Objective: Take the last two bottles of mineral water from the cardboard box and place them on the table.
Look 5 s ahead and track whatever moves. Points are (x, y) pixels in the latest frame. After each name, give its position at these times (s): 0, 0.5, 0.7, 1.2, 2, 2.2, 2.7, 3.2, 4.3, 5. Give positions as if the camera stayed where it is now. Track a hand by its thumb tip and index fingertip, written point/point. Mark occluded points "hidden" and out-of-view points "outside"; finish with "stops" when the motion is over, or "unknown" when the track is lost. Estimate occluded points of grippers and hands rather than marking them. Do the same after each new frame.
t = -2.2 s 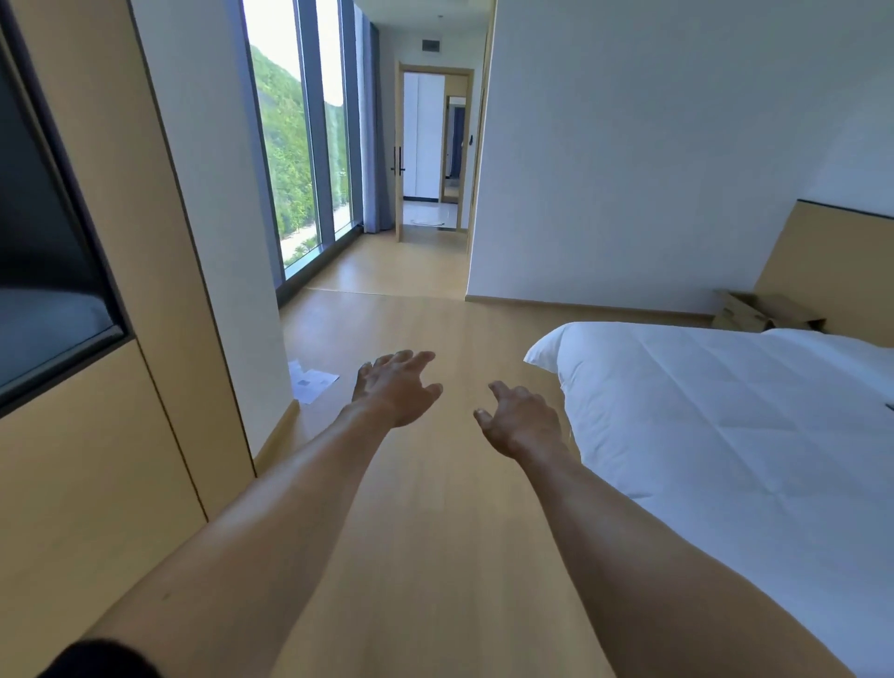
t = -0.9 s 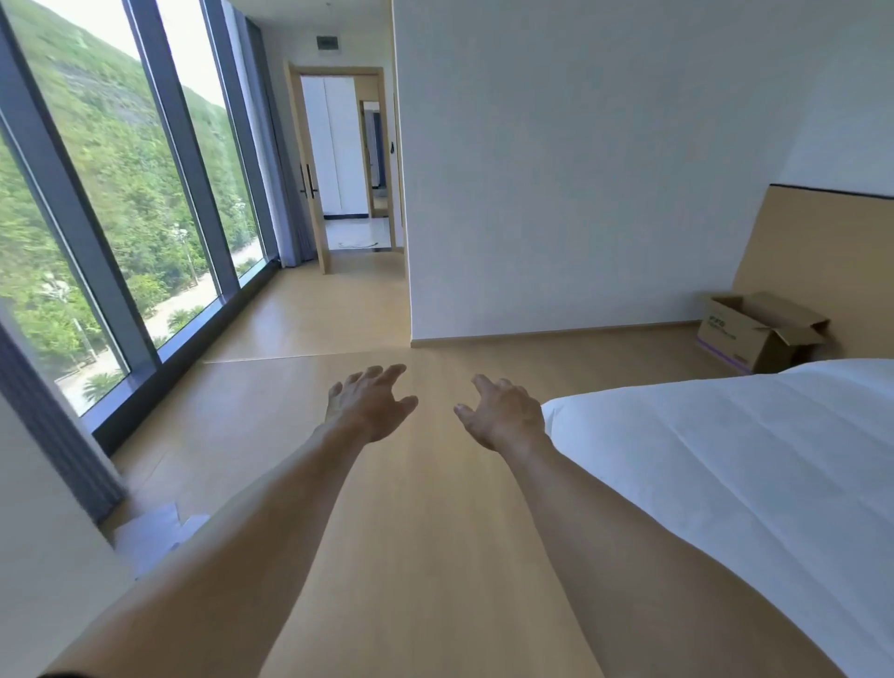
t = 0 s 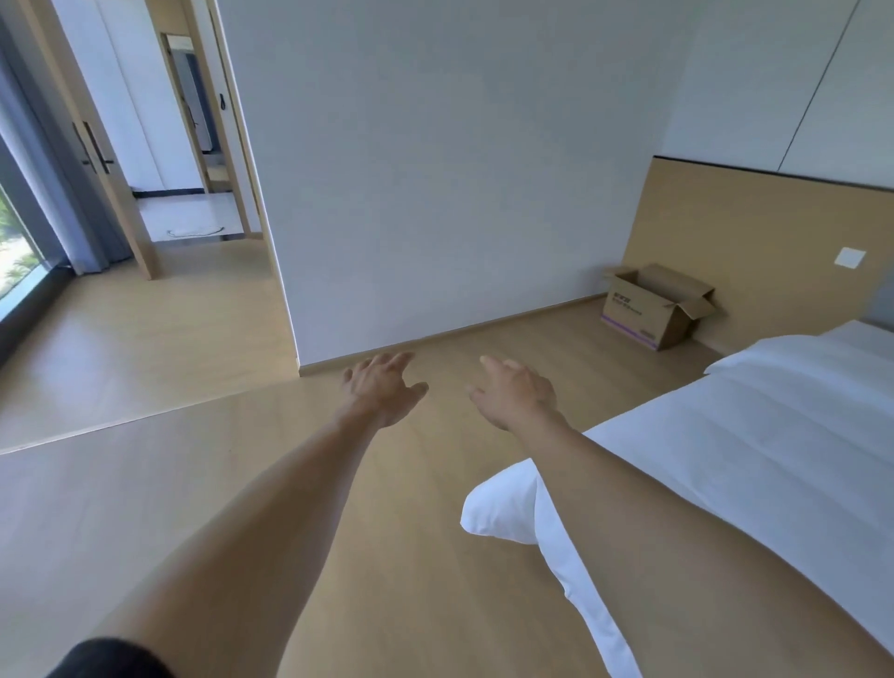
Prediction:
left hand: (423, 380)/(410, 349) (408, 285)/(400, 269) (419, 258)/(412, 244) (474, 232)/(472, 222) (549, 221)/(552, 216) (570, 211)/(574, 203) (599, 210)/(602, 205) (623, 206)/(623, 206) (653, 232)/(652, 232) (645, 275)/(643, 275)
right hand: (470, 384)/(486, 361) (442, 294)/(453, 288) (447, 267)/(457, 261) (488, 241)/(500, 238) (562, 226)/(574, 228) (584, 218)/(594, 221) (615, 217)/(622, 219) (642, 209)/(651, 213) (667, 235)/(675, 240) (660, 278)/(667, 282)

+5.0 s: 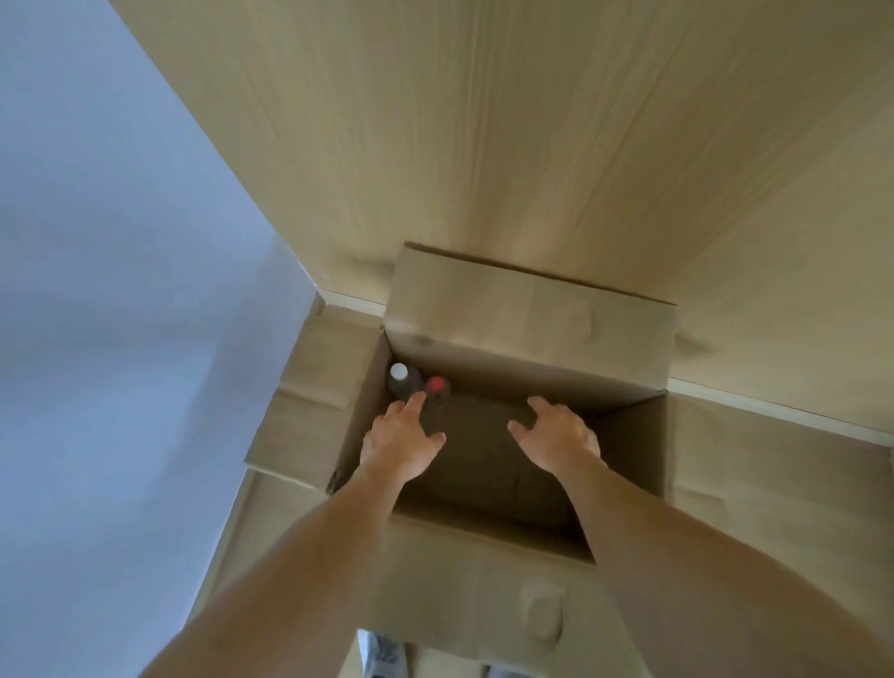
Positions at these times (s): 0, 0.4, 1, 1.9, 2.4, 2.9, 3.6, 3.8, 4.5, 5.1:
white-capped water bottle with red and white label: (405, 382) (405, 382) (408, 380) (411, 394) (433, 408) (448, 419) (459, 365) (482, 294) hidden hidden
small red-capped water bottle with red label: (439, 391) (439, 391) (438, 392) (437, 405) (458, 418) (474, 426) (504, 371) (552, 297) hidden hidden
left hand: (444, 431)/(420, 389) (433, 416)/(405, 375) (422, 403)/(398, 359) (418, 407)/(406, 379) (436, 414)/(426, 385) (449, 433)/(440, 397) (475, 375)/(464, 333) (505, 301)/(493, 240) unknown
right hand: (512, 419)/(531, 395) (472, 421)/(486, 393) (444, 409)/(437, 369) (435, 416)/(433, 385) (455, 427)/(451, 402) (471, 436)/(469, 407) (506, 379)/(504, 349) (554, 311)/(551, 278) unknown

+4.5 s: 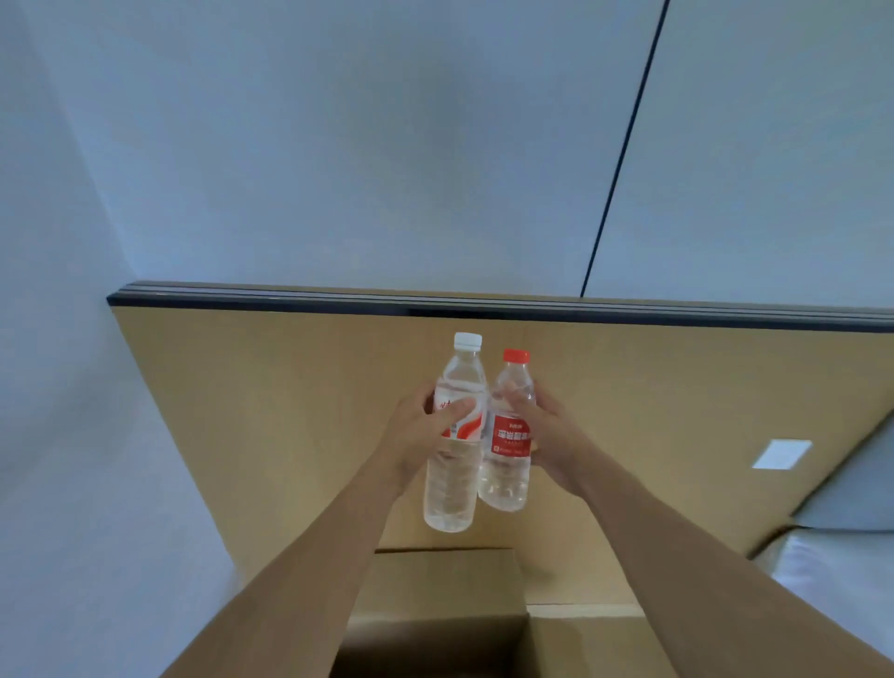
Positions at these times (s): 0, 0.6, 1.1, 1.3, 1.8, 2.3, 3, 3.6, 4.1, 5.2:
white-capped water bottle with red and white label: (457, 436) (839, 602) hidden hidden hidden hidden hidden hidden hidden hidden
small red-capped water bottle with red label: (508, 435) outside hidden hidden hidden hidden hidden hidden hidden hidden
left hand: (472, 404)/(470, 393) outside unknown
right hand: (502, 383)/(495, 383) outside unknown

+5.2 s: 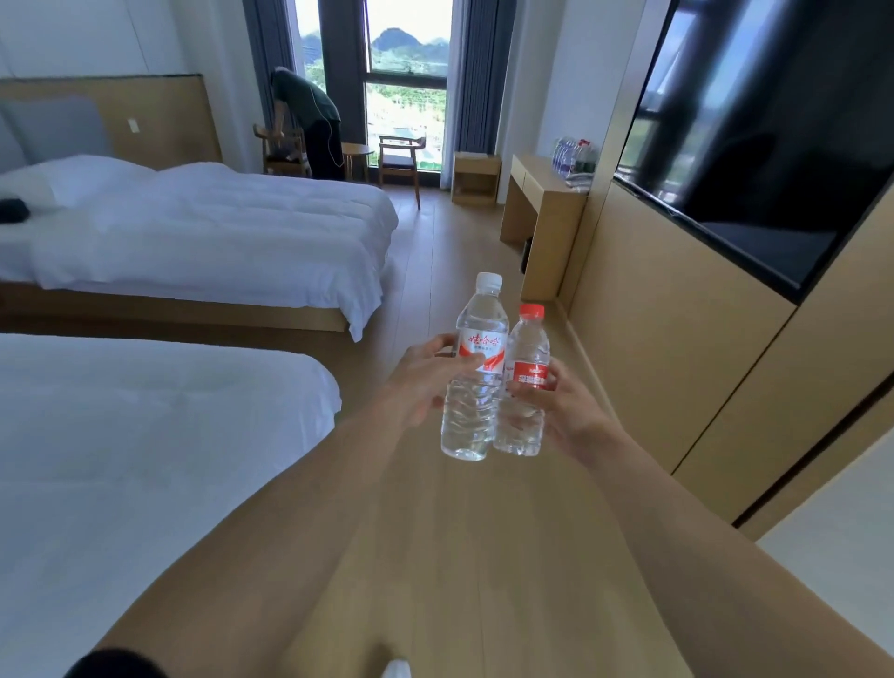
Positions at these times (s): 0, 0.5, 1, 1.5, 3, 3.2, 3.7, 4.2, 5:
white-capped water bottle with red and white label: (476, 370) (464, 258) (473, 211) (472, 188) (471, 154) (474, 154) (490, 144) (525, 149) (560, 158)
small red-capped water bottle with red label: (524, 383) (496, 272) (494, 223) (490, 195) (483, 155) (485, 154) (498, 146) (530, 153) (563, 165)
left hand: (484, 360)/(476, 343) (469, 247)/(464, 247) (477, 204)/(471, 204) (474, 182)/(468, 181) (475, 152)/(469, 149) (477, 152)/(472, 151) (493, 140)/(492, 142) (526, 148)/(528, 149) (556, 161)/(563, 155)
right hand: (502, 393)/(512, 372) (494, 270)/(492, 261) (493, 221)/(493, 215) (488, 192)/(489, 188) (482, 153)/(482, 153) (483, 150)/(485, 151) (497, 144)/(498, 143) (530, 151)/(533, 150) (558, 165)/(570, 164)

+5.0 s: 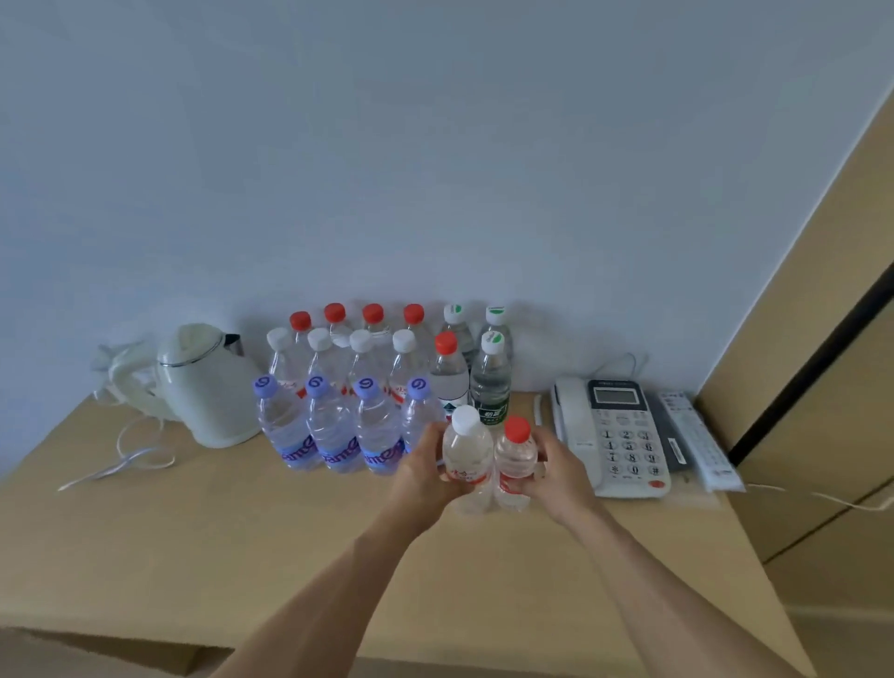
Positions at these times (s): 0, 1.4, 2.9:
white-capped water bottle with red and white label: (468, 461) (472, 430) (467, 427)
small red-capped water bottle with red label: (514, 467) (516, 466) (506, 436)
left hand: (478, 488)/(459, 438) (477, 394)/(481, 363) (470, 387)/(461, 359)
right hand: (498, 487)/(515, 436) (516, 453)/(519, 426) (506, 418)/(507, 394)

